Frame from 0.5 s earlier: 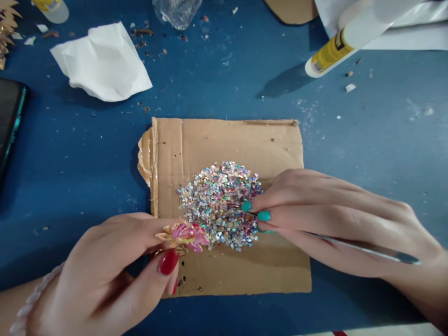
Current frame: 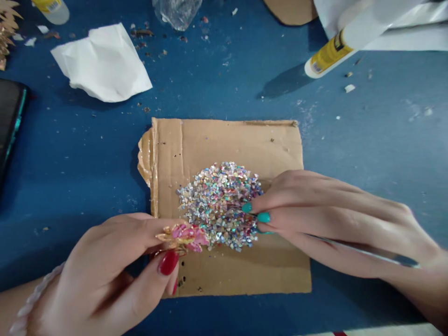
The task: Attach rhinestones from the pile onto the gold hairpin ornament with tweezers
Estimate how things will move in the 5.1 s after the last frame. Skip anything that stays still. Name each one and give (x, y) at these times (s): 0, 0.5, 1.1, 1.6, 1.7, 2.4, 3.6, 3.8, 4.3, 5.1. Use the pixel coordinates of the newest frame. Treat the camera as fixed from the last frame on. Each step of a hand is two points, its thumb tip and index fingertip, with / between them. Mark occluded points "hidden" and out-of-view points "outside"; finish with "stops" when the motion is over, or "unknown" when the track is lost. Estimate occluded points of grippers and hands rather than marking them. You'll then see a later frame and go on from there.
gold hairpin with pink rhinestone ornament: (183, 237) (186, 231) (188, 227) (191, 231) stops
metal tweezers: (329, 241) (342, 247) hidden hidden hidden hidden hidden hidden hidden hidden
left hand: (172, 256)/(191, 264) (169, 247)/(200, 211) (172, 246)/(203, 220) (176, 244)/(186, 252) (176, 243)/(187, 249) (175, 248)/(186, 256) (177, 246)/(194, 249) (176, 247)/(194, 248) (174, 246)/(194, 245) (176, 244)/(195, 244)
right hand: (277, 222)/(266, 234) (274, 225)/(267, 232) (283, 254)/(282, 286) (249, 259)/(257, 268) (249, 255)/(252, 266) (247, 250)/(245, 265) (259, 259)/(251, 276) (255, 255)/(247, 268) (259, 260)/(240, 270) (254, 255)/(243, 275)

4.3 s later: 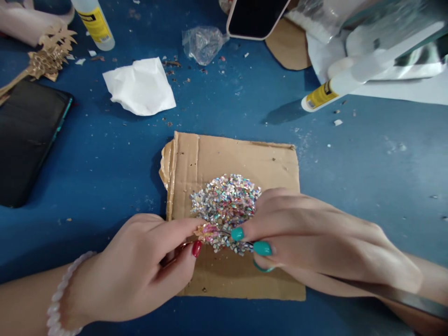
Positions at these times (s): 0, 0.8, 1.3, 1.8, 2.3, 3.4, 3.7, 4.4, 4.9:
metal tweezers: (336, 278) (340, 281) (341, 282) (342, 280) (349, 279) (323, 224) (319, 222) (314, 221) (327, 221)
left hand: (188, 242)/(206, 243) (191, 240)/(207, 242) (189, 242)/(206, 245) (191, 245)/(203, 248) (193, 241)/(192, 266) (193, 244)/(197, 260) (190, 242)/(197, 254) (192, 243)/(198, 259) (189, 247)/(202, 253)
right hand: (266, 253)/(251, 260) (261, 250)/(253, 265) (262, 250)/(254, 263) (263, 249)/(255, 261) (273, 250)/(260, 263) (272, 233)/(275, 242) (273, 228)/(270, 239) (268, 229)/(270, 243) (274, 226)/(272, 237)

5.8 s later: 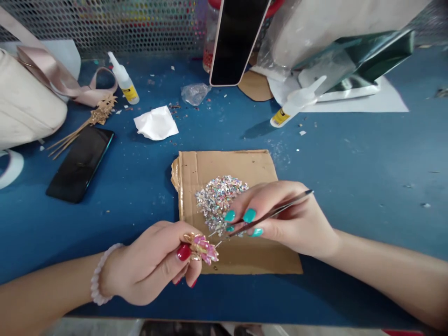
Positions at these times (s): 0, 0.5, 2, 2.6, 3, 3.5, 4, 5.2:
gold hairpin with pink rhinestone ornament: (200, 248) (205, 314) (212, 333) outside outside outside outside outside
left hand: (197, 254)/(202, 276) (197, 333)/(202, 330) outside outside outside outside outside outside

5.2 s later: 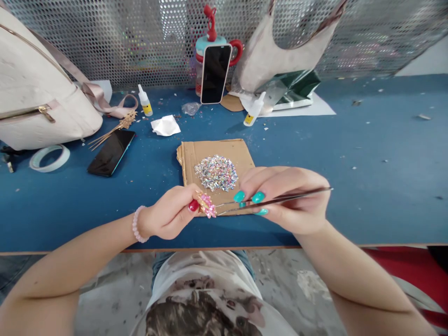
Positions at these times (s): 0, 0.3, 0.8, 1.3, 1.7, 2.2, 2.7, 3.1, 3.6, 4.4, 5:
gold hairpin with pink rhinestone ornament: (205, 204) (205, 205) (206, 206) (206, 207) (207, 207) (208, 208) (208, 208) (209, 211) stops
left hand: (207, 220)/(212, 216) (205, 222)/(213, 213) (207, 224)/(215, 216) (202, 211)/(206, 221) (205, 213)/(205, 219) (204, 211)/(203, 219) (202, 209)/(204, 219) (204, 214)/(205, 223) (202, 212)/(203, 223) (204, 215)/(204, 224) (205, 216)/(205, 225)

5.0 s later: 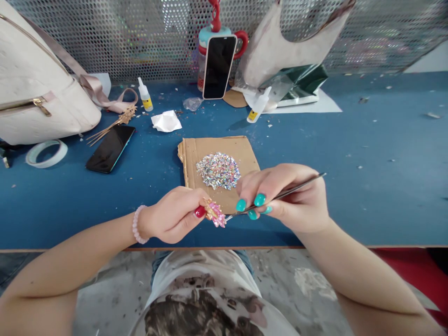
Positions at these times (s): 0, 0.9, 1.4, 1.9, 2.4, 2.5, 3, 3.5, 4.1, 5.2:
gold hairpin with pink rhinestone ornament: (214, 213) (213, 213) (213, 212) (214, 214) (214, 212) (213, 211) (212, 211) (213, 213) (212, 212) (150, 115)
metal tweezers: (277, 197) (280, 195) (274, 197) (272, 194) (280, 196) (280, 196) (280, 195) (281, 198) (282, 198) (227, 130)
left hand: (208, 216)/(208, 225) (207, 216)/(207, 225) (208, 215)/(208, 226) (207, 216)/(207, 227) (208, 214)/(207, 224) (207, 214)/(208, 223) (207, 213)/(208, 224) (207, 214)/(207, 226) (207, 213)/(207, 225) (158, 118)/(165, 130)
right hand: (262, 213)/(260, 205) (266, 213)/(268, 204) (261, 213)/(260, 202) (262, 210)/(258, 203) (261, 209)/(261, 206) (263, 209)/(261, 206) (265, 209)/(264, 201) (264, 211)/(261, 206) (264, 211)/(264, 205) (216, 136)/(215, 136)

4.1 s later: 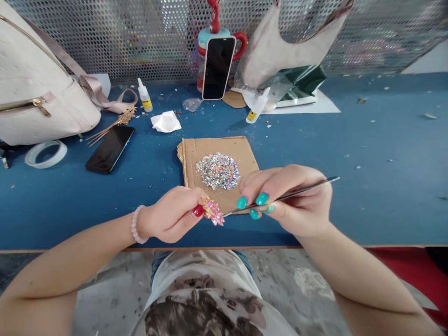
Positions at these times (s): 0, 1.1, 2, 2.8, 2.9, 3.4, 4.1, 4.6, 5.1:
gold hairpin with pink rhinestone ornament: (212, 212) (149, 116) (147, 125) (148, 125) (149, 124) (150, 124) (166, 131) stops
metal tweezers: (281, 198) (227, 130) (185, 112) (183, 105) (183, 108) (189, 106) (180, 89) stops
crumpled white tissue: (166, 122) (166, 122) (161, 116) (160, 112) (160, 111) (162, 111) (157, 97) stops
left hand: (206, 213)/(206, 225) (158, 118)/(164, 131) (152, 120)/(157, 121) (153, 121)/(158, 123) (154, 121)/(158, 123) (155, 124)/(158, 125) (162, 136)/(167, 148) (161, 138)/(161, 151) (160, 139)/(162, 151)
right hand: (263, 211)/(263, 205) (216, 137)/(215, 136) (181, 116)/(177, 120) (179, 110)/(176, 111) (179, 114)/(176, 115) (183, 115)/(180, 116) (174, 95)/(175, 99) (176, 100)/(177, 101) (175, 100)/(176, 101)

